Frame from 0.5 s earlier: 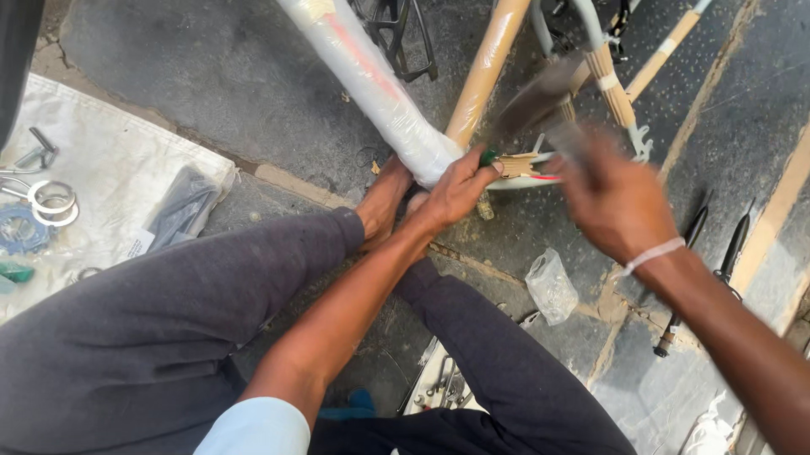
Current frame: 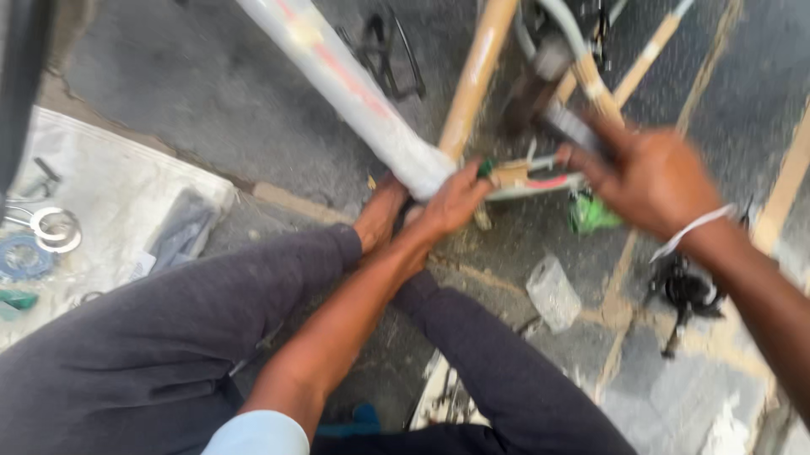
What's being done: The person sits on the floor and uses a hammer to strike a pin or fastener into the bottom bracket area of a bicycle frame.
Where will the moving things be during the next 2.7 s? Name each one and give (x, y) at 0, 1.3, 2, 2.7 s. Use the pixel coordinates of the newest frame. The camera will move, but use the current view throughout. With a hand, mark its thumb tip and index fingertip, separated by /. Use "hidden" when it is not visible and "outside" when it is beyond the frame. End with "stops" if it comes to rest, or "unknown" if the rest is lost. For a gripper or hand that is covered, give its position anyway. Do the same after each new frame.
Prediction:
metal hammer: (554, 109) (616, 88) (603, 44) (560, 121)
green-handled screwdriver: (485, 169) (485, 156) stops
right hand: (570, 159)/(589, 130) (608, 126)/(619, 113) (592, 108)/(617, 85) (572, 177)/(578, 159)

